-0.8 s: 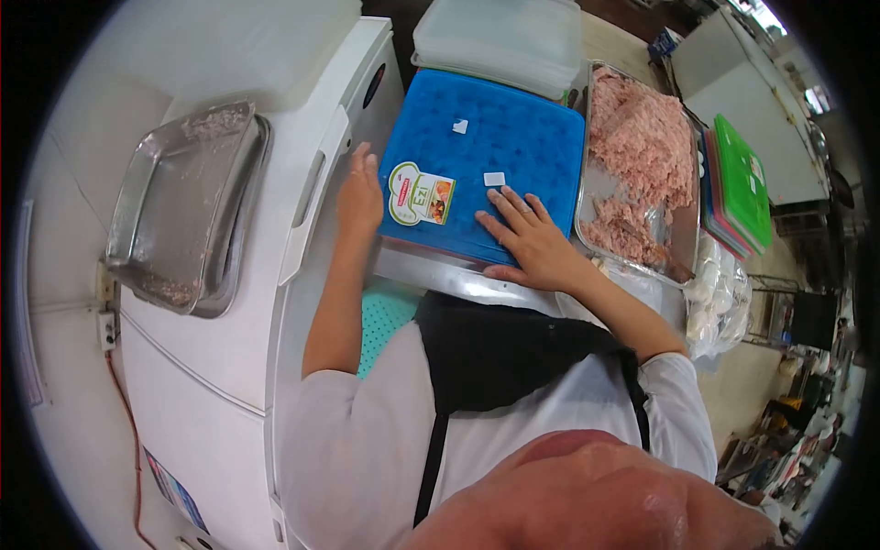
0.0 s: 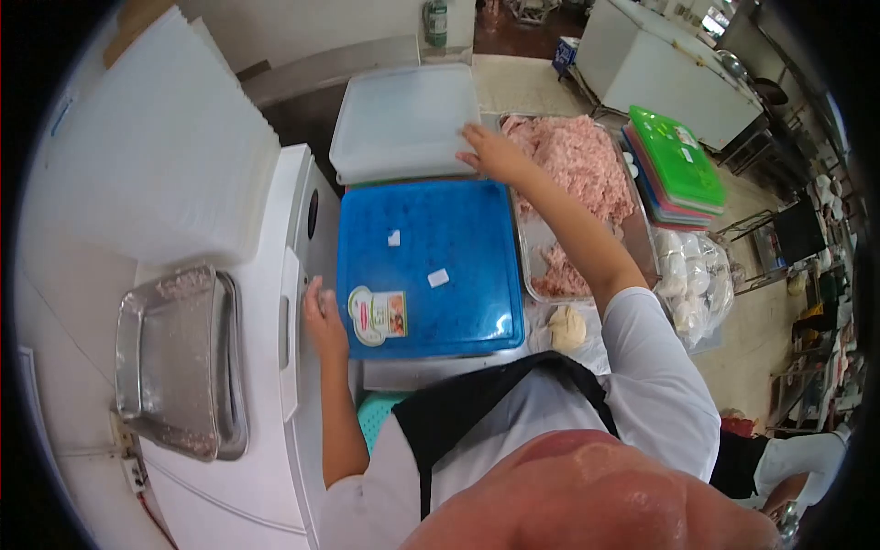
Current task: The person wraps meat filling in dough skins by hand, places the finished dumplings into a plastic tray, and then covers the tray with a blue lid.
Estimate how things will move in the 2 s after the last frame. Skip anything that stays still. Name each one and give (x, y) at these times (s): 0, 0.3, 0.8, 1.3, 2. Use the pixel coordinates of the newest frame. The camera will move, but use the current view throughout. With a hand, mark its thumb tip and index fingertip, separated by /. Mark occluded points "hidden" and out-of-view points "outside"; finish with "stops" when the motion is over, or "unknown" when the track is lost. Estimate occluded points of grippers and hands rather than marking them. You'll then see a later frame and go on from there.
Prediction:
clear plastic tray: (406, 121) (407, 112) (394, 102) (409, 252) (462, 273)
left hand: (328, 292)/(319, 279) (330, 291)/(324, 279) (332, 292)/(326, 278) (297, 273)/(295, 251) (427, 289)/(414, 260)
right hand: (460, 153)/(461, 132) (462, 130)/(469, 126) (461, 102)/(470, 99) (493, 317)/(508, 311) (613, 270)/(612, 256)

